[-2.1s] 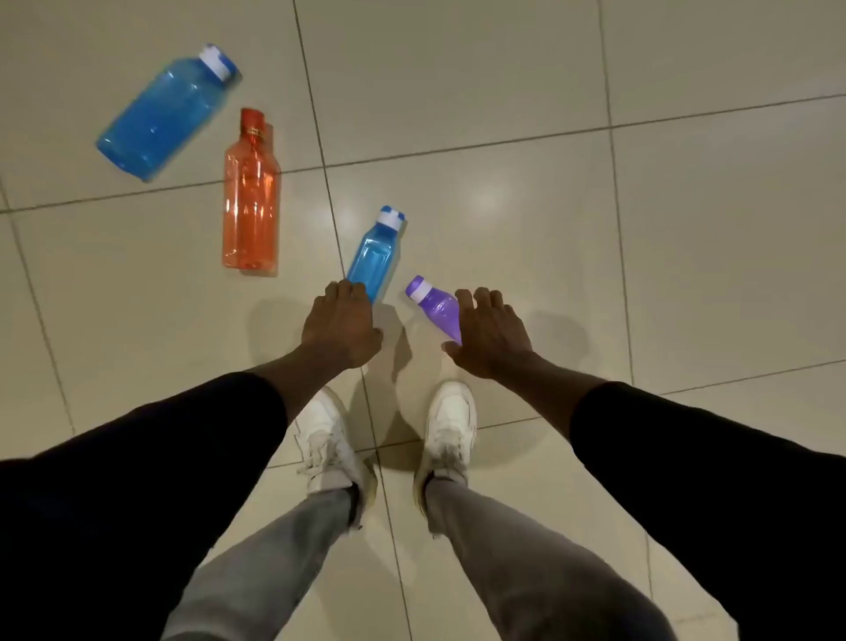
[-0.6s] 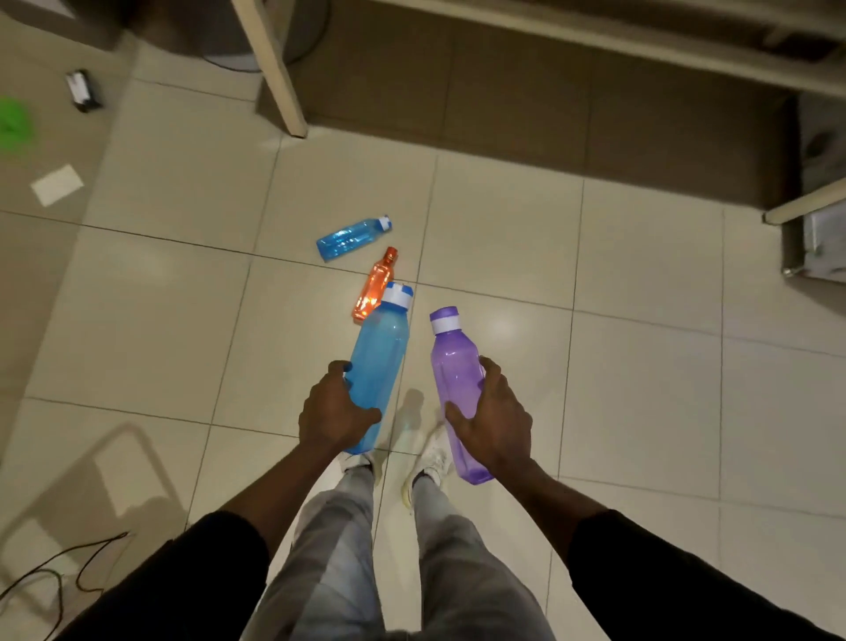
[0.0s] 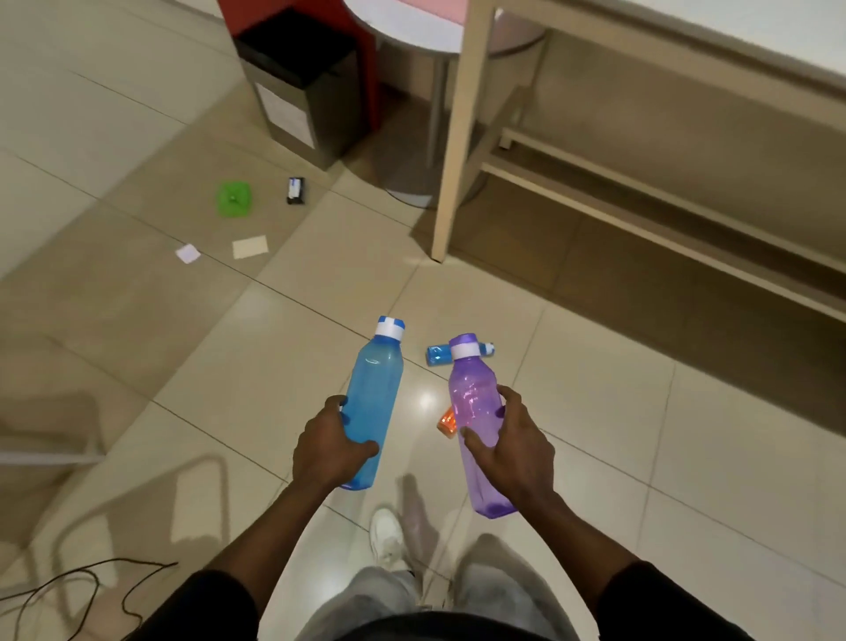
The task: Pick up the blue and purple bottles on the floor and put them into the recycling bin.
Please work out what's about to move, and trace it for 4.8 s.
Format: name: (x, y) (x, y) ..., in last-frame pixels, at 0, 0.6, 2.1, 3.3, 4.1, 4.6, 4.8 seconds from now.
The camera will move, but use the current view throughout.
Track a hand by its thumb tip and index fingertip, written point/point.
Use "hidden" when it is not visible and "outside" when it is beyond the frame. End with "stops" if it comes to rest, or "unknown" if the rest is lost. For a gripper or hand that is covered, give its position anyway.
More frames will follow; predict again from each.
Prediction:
light blue bottle with white and blue cap: (373, 400) (314, 313) (259, 134) (278, 106) (294, 91) (318, 113) (318, 113)
purple bottle with white-banded cap: (478, 423) (422, 298) (328, 127) (330, 85) (323, 81) (325, 98) (325, 98)
left hand: (377, 443)/(342, 397) (321, 320)/(282, 292) (236, 66)/(211, 59) (252, 1)/(232, 17) outside/(267, 13) (282, 26)/(259, 15) (271, 27)/(251, 10)
right hand: (463, 425)/(498, 389) (398, 269)/(425, 240) (275, 35)/(299, 27) outside outside (281, 12)/(286, 9) (278, 16)/(285, 9)

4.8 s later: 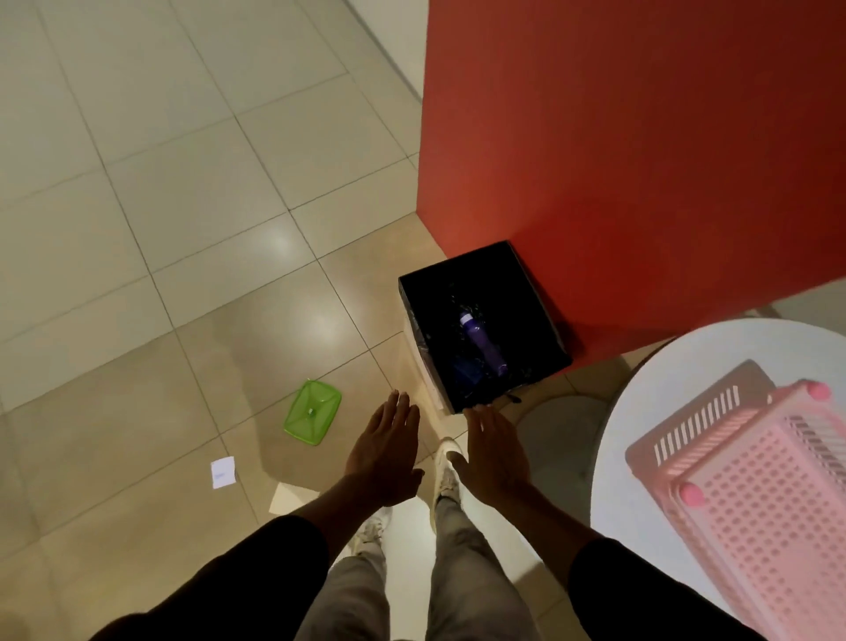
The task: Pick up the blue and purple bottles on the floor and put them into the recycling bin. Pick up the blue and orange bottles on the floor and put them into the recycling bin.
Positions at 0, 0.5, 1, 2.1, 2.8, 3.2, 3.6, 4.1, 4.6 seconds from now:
left hand: (423, 471)/(410, 402) (422, 592)/(452, 509) outside outside outside outside outside outside outside
right hand: (447, 453)/(471, 412) (460, 596)/(511, 563) outside outside outside outside outside outside outside

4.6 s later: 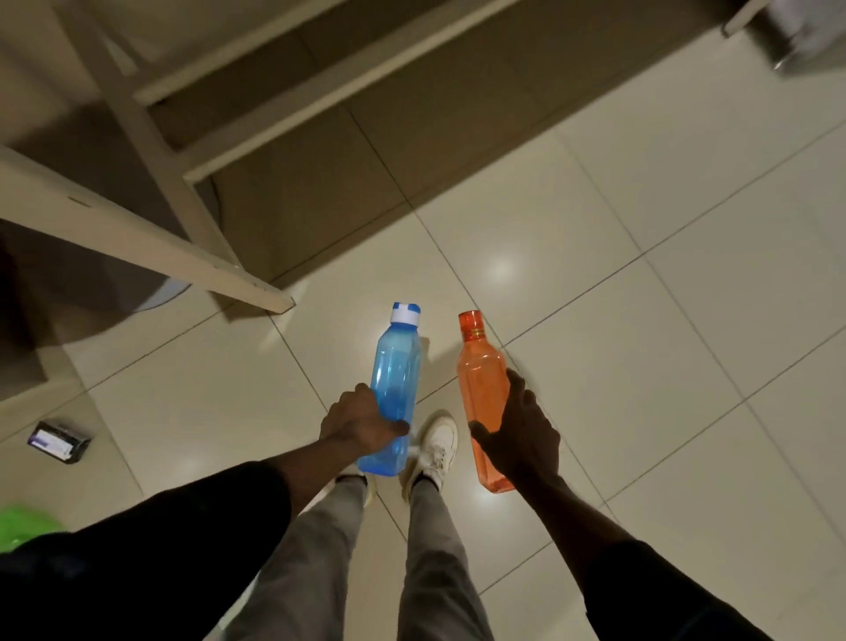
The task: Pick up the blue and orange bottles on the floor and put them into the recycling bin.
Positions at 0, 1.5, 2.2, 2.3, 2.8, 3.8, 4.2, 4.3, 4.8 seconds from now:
blue square bottle with white and blue cap: (393, 387) outside outside outside outside outside outside outside outside
orange bottle: (486, 400) outside outside outside outside outside outside stops
left hand: (407, 423)/(370, 404) outside outside outside outside outside outside outside outside
right hand: (466, 423)/(512, 374) outside outside outside outside outside outside outside outside

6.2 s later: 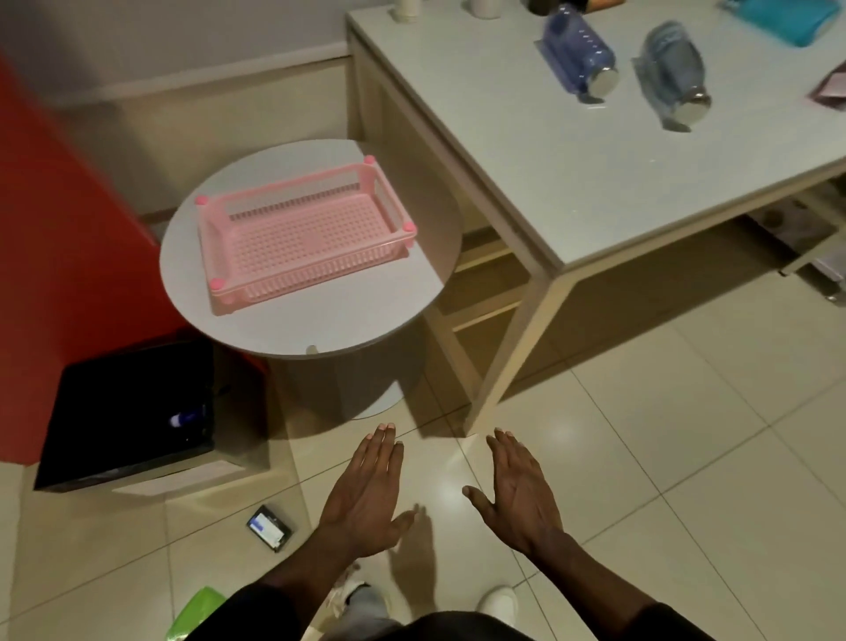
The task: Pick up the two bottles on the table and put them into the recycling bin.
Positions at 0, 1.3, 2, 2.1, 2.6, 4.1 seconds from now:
indigo textured bottle with steel cap: (579, 52) (579, 52) (579, 52) (579, 52) (583, 41) (609, 224)
gray printed bottle with steel cap: (675, 71) (675, 71) (675, 71) (677, 72) (652, 92) (624, 190)
left hand: (426, 511)/(400, 442) (783, 211)/(748, 145) (705, 85)/(653, 37) (695, 81)/(642, 36) (626, 49)/(581, 35) (666, 235)/(627, 228)
right hand: (473, 480)/(498, 434) (780, 223)/(824, 193) (726, 73)/(742, 43) (711, 68)/(731, 39) (650, 67)/(685, 36) (667, 191)/(620, 120)

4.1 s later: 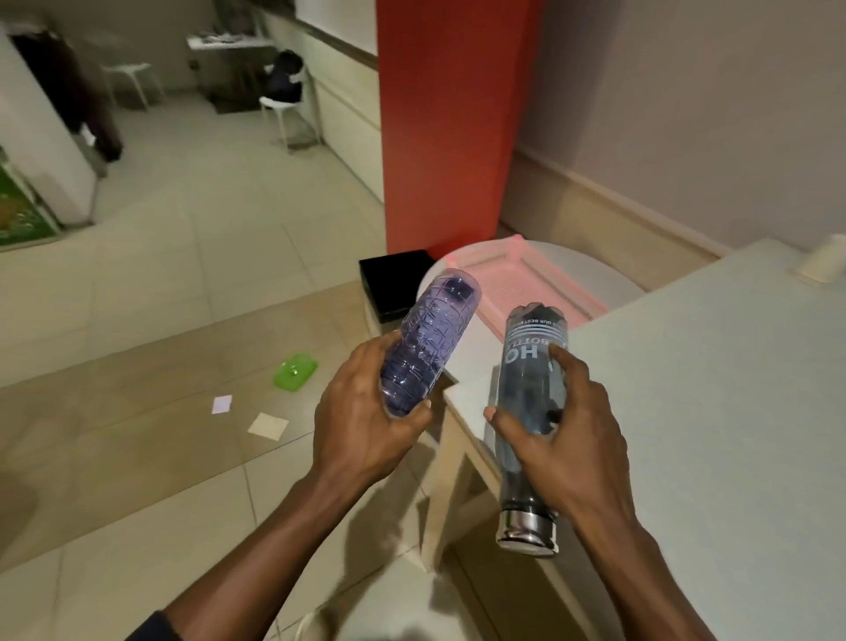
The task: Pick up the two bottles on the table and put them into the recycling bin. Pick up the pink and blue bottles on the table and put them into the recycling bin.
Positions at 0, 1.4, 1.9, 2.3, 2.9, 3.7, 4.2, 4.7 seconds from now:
indigo textured bottle with steel cap: (426, 346) (256, 314) (297, 293) (332, 284) (375, 307) (391, 322) stops
gray printed bottle with steel cap: (529, 420) (322, 335) (343, 323) (370, 320) (400, 333) (413, 312) stops
left hand: (428, 403)/(403, 336) (240, 292)/(226, 264) (276, 259)/(267, 238) (301, 239)/(302, 225) (369, 254)/(356, 254) (395, 266)/(383, 266) (372, 278)/(368, 261) (340, 277)/(347, 257)
right hand: (491, 413)/(556, 347) (269, 282)/(302, 255) (295, 255)/(327, 239) (322, 243)/(354, 238) (372, 257)/(399, 258) (406, 265)/(417, 260) (381, 279)/(395, 269) (346, 275)/(373, 270)

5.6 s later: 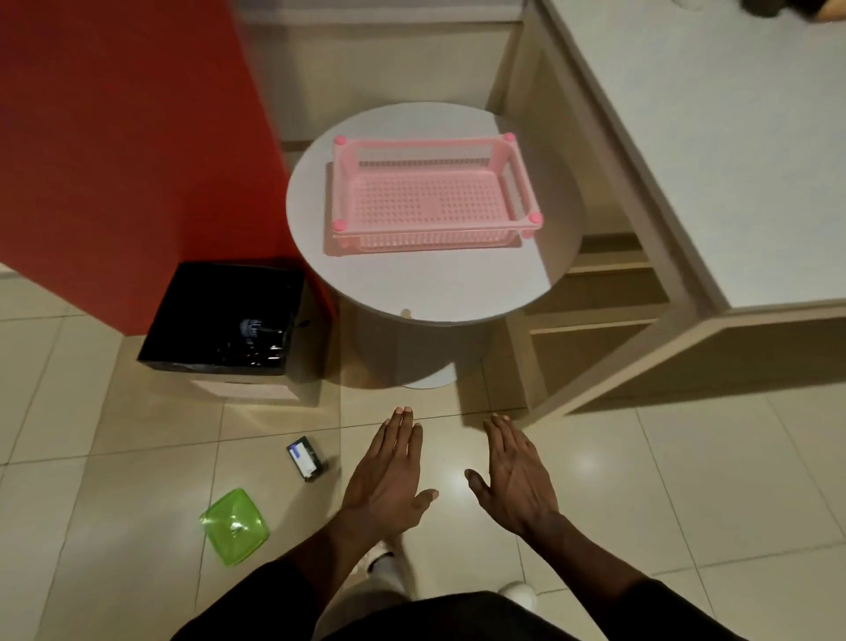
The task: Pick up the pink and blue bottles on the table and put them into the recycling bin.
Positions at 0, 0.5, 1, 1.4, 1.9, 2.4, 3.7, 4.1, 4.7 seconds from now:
left hand: (439, 479)/(416, 414) (619, 556)/(584, 479) (784, 546)/(760, 464) outside outside outside outside outside outside
right hand: (468, 464)/(490, 418) (674, 536)/(694, 491) (833, 553)/outside outside outside outside outside outside outside

